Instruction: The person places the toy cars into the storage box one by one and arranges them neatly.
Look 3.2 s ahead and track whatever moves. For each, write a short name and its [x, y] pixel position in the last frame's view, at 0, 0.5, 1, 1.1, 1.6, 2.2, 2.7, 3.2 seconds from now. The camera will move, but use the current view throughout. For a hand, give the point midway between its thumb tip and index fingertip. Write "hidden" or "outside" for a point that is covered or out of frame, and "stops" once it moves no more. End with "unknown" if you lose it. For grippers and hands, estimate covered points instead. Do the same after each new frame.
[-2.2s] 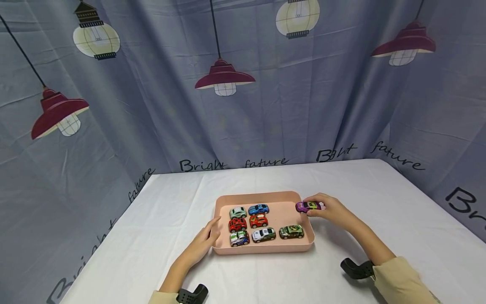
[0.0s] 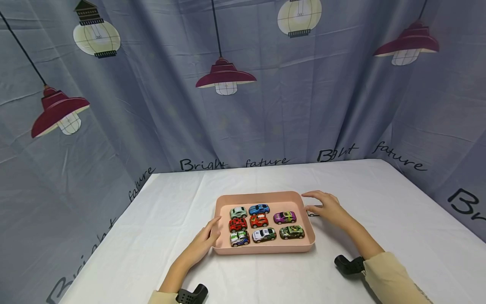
white and pink toy car: [317, 211] [317, 210] [320, 210] [320, 210] [315, 202] [294, 198] [284, 203] [283, 206]
right hand: [311, 201] [317, 206] [323, 210] [322, 209] [317, 202] [297, 198] [287, 202] [286, 205]

